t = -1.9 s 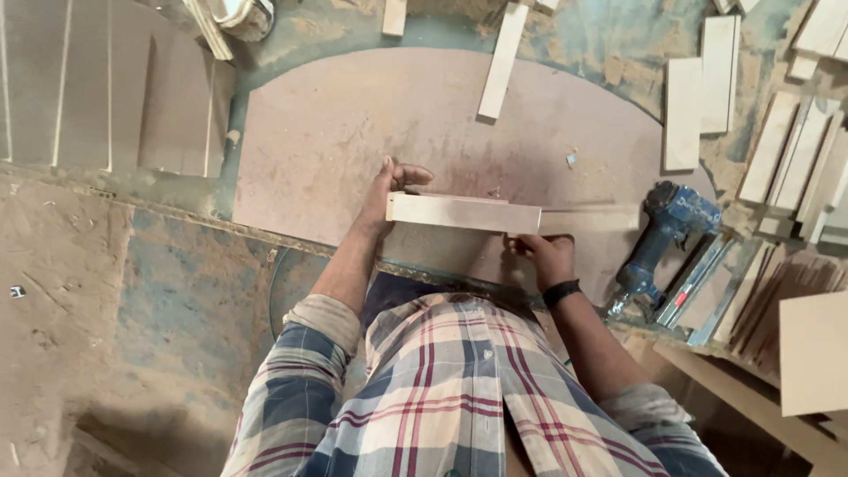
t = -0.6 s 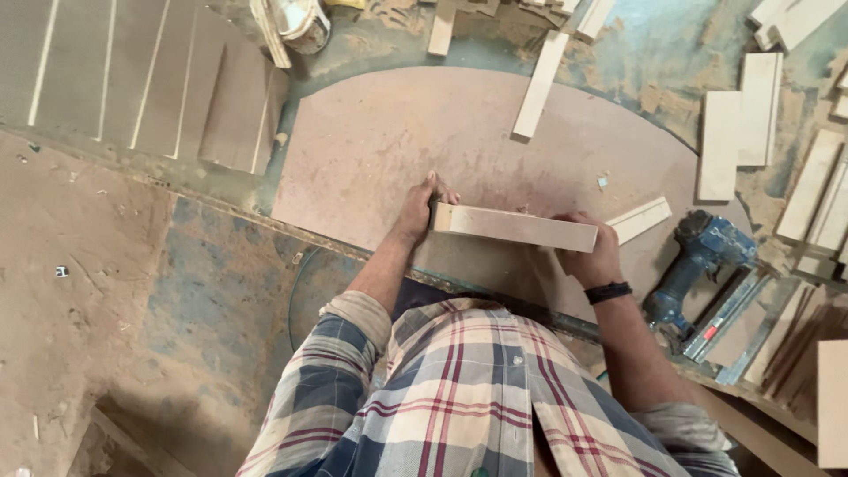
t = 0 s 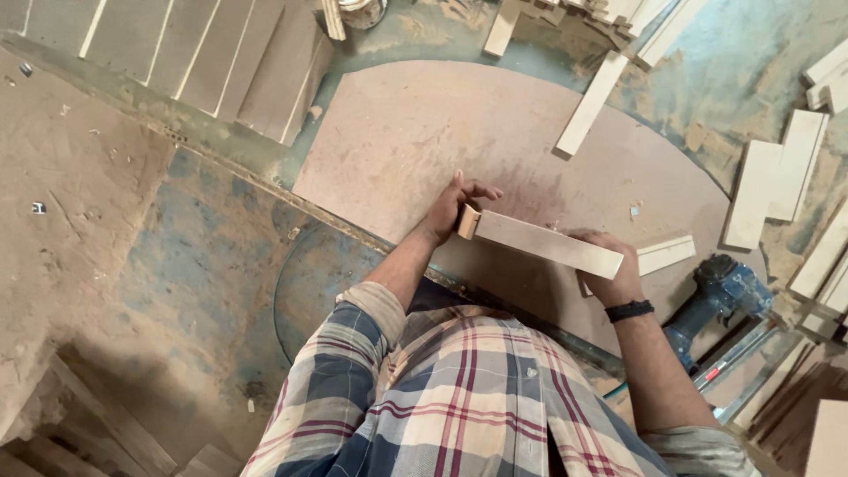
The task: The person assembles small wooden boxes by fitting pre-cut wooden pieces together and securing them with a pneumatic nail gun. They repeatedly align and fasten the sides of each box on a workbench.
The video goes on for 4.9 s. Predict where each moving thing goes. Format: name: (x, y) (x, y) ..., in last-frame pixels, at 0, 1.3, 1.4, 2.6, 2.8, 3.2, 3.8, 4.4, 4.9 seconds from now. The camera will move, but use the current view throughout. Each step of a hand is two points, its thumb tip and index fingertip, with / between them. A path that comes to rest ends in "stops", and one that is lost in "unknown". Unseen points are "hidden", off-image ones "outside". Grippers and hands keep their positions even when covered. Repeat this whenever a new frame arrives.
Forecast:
long grooved wooden strip: (549, 244) (555, 218) (552, 232) (562, 225) (562, 225) (553, 235) (554, 224) (547, 238) (535, 244)
grooved wooden side piece: (468, 221) (471, 206) (473, 199) (475, 206) (478, 207) (471, 212) stops
long grooved wooden strip: hidden (514, 243) (507, 248) (506, 245) (509, 247) (514, 254) (513, 249) (514, 257) (499, 253)
left hand: (462, 158)/(504, 190) (466, 219)/(474, 187) (466, 214)/(475, 185) (472, 213)/(481, 180) (473, 208)/(478, 180) (463, 233)/(471, 193) (465, 229)/(472, 189) (463, 233)/(474, 196) (470, 225)/(480, 192)
right hand: (578, 251)/(567, 241) (561, 237)/(570, 228) (563, 236)/(568, 228) (561, 236)/(575, 227) (559, 234)/(571, 229) (568, 237)/(572, 233) (562, 236)/(565, 228) (556, 242)/(559, 232) (562, 288)/(587, 226)

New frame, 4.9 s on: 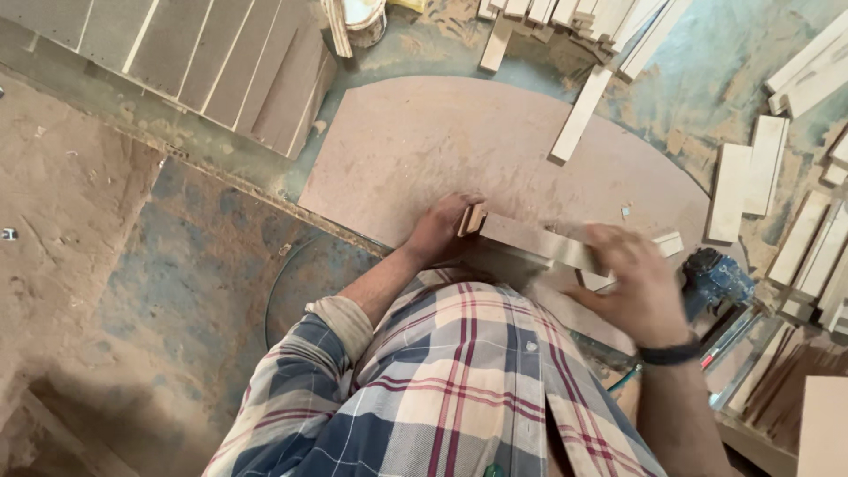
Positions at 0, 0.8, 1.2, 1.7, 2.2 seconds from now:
long grooved wooden strip: (541, 244) (658, 236) (626, 246) (593, 277) (607, 223)
grooved wooden side piece: (472, 220) (474, 216) (441, 203) (408, 193) (404, 187)
left hand: (475, 229)/(483, 197) (485, 220)/(485, 208) (459, 205)/(456, 189) (437, 228)/(426, 216) (458, 224)/(482, 198)
right hand: (568, 284)/(590, 224) (636, 239)/(634, 226) (607, 238)/(633, 222) (586, 284)/(618, 254) (565, 271)/(592, 240)

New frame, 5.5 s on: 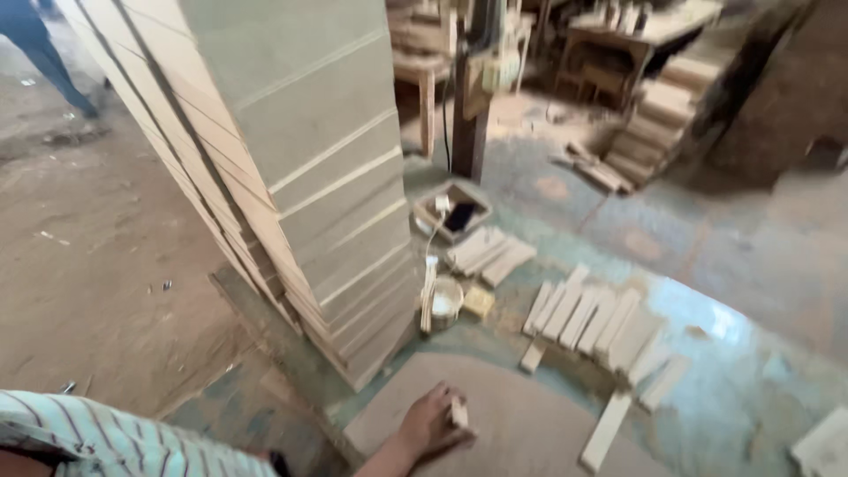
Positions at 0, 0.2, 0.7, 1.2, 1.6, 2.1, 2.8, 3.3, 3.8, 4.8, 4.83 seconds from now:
grooved wooden side piece: (458, 413) (459, 430) outside outside outside outside (477, 471) (478, 471) (486, 467) stops
left hand: (470, 438)/(461, 406) (468, 453)/(467, 423) outside outside outside outside outside/(489, 470) outside/(492, 476) outside/(495, 456) (484, 474)/(500, 457) (483, 475)/(500, 459)
right hand: (518, 467)/(528, 441) outside outside outside outside outside outside outside outside outside outside

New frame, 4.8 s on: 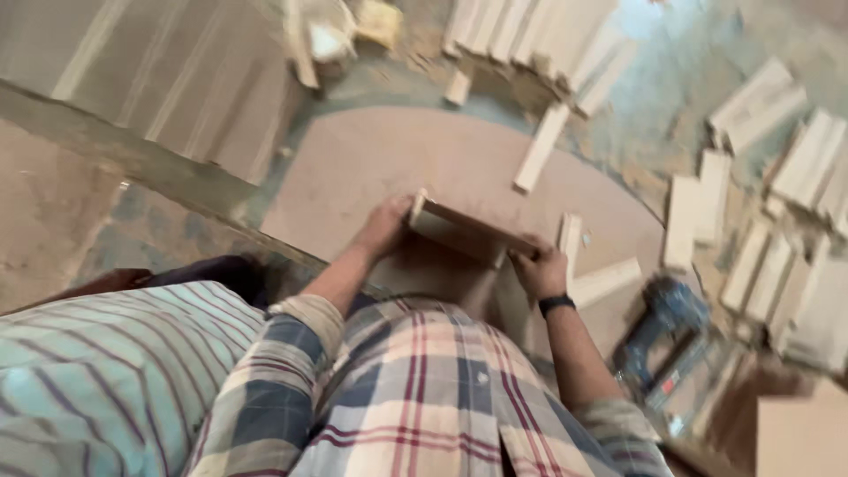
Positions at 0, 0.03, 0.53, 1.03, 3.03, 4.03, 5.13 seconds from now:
long grooved wooden strip: (568, 249) (568, 249) (568, 249) (568, 249) (416, 242) (443, 228) (443, 230)
thin brown base panel: (477, 228) (479, 230) (475, 233) (494, 232) (429, 247) (451, 240) (451, 243)
long grooved wooden strip: (457, 240) (459, 242) (454, 242) (465, 246) hidden (453, 266) (453, 266)
left hand: (417, 213)/(431, 194) (417, 214)/(431, 196) (418, 232)/(419, 207) (408, 223)/(413, 202) (403, 263)/(395, 219) (431, 224)/(427, 197) (433, 231)/(432, 187)
right hand: (513, 250)/(519, 237) (515, 253)/(521, 239) (470, 298)/(475, 264) (475, 288)/(473, 270) (460, 219)/(443, 191) (478, 240)/(456, 216) (485, 244)/(457, 221)

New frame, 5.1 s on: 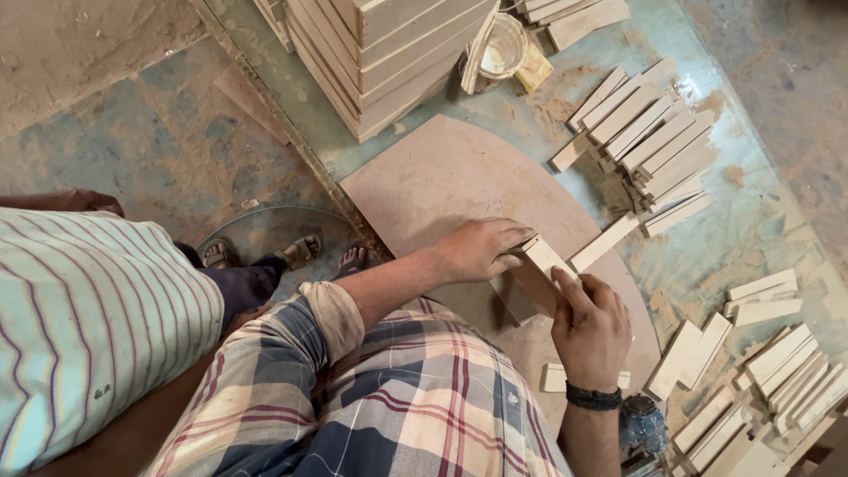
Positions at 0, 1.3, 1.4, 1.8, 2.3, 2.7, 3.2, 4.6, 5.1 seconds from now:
long grooved wooden strip: (559, 274) (561, 290) (560, 290) (553, 281) (545, 280) (540, 291) (528, 282) (531, 280) (540, 281)
grooved wooden side piece: (526, 245) (526, 254) (525, 254) (525, 248) (518, 249) (492, 248) (495, 234) (499, 230) (503, 233)
grooved wooden side piece: (562, 379) (562, 379) (562, 379) (562, 379) (562, 379) (562, 379) (669, 417) (619, 366) (670, 399)
left hand: (517, 266)/(533, 231) (515, 263)/(534, 237) (514, 263)/(532, 237) (514, 275)/(533, 234) (507, 273)/(527, 234) (482, 270)/(504, 229) (502, 254)/(498, 209) (519, 248)/(501, 229) (523, 248)/(499, 232)
right hand: (565, 300)/(556, 270) (566, 308)/(557, 283) (563, 306)/(554, 280) (544, 299)/(547, 275) (540, 291)/(543, 270) (617, 364)/(643, 362) (553, 359)/(599, 385) (535, 344)/(533, 339) (563, 352)/(561, 345)

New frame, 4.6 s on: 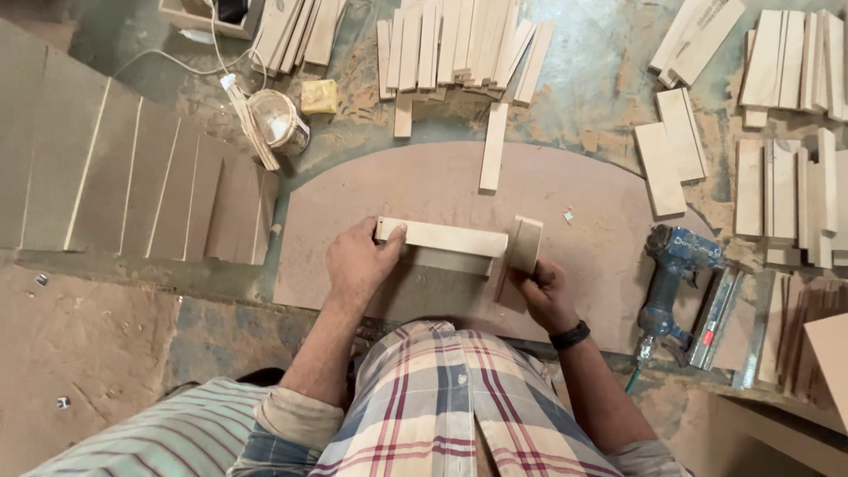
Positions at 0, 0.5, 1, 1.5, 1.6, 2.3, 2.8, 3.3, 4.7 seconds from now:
long grooved wooden strip: (444, 238) (450, 232) (454, 234) (467, 230) (470, 231) (469, 233) (467, 234) (472, 237) (479, 253)
grooved wooden side piece: (379, 231) (385, 229) (391, 237) (400, 235) (401, 237) (401, 237) (402, 241) (404, 240) (407, 249)
grooved wooden side piece: (521, 254) (558, 252) (541, 236) (525, 249) (524, 248) (515, 252) (513, 251) (516, 251) (530, 257)
thin brown base panel: (444, 253) (446, 246) (450, 249) (457, 247) (461, 250) (461, 250) (461, 250) (465, 253) hidden
left hand: (404, 229)/(385, 226) (406, 226)/(386, 230) (393, 243)/(400, 239) (399, 253)/(407, 230) (401, 253)/(407, 232) (414, 261)/(413, 240) (421, 265)/(415, 242) (395, 248)/(399, 229) (405, 264)/(412, 235)
right hand: (523, 273)/(517, 270) (557, 255)/(551, 251) (516, 250)/(525, 257) (501, 259)/(512, 265) (500, 259)/(509, 266) (502, 267)/(510, 256) (496, 269)/(506, 254) (517, 254)/(519, 234) (508, 281)/(509, 243)

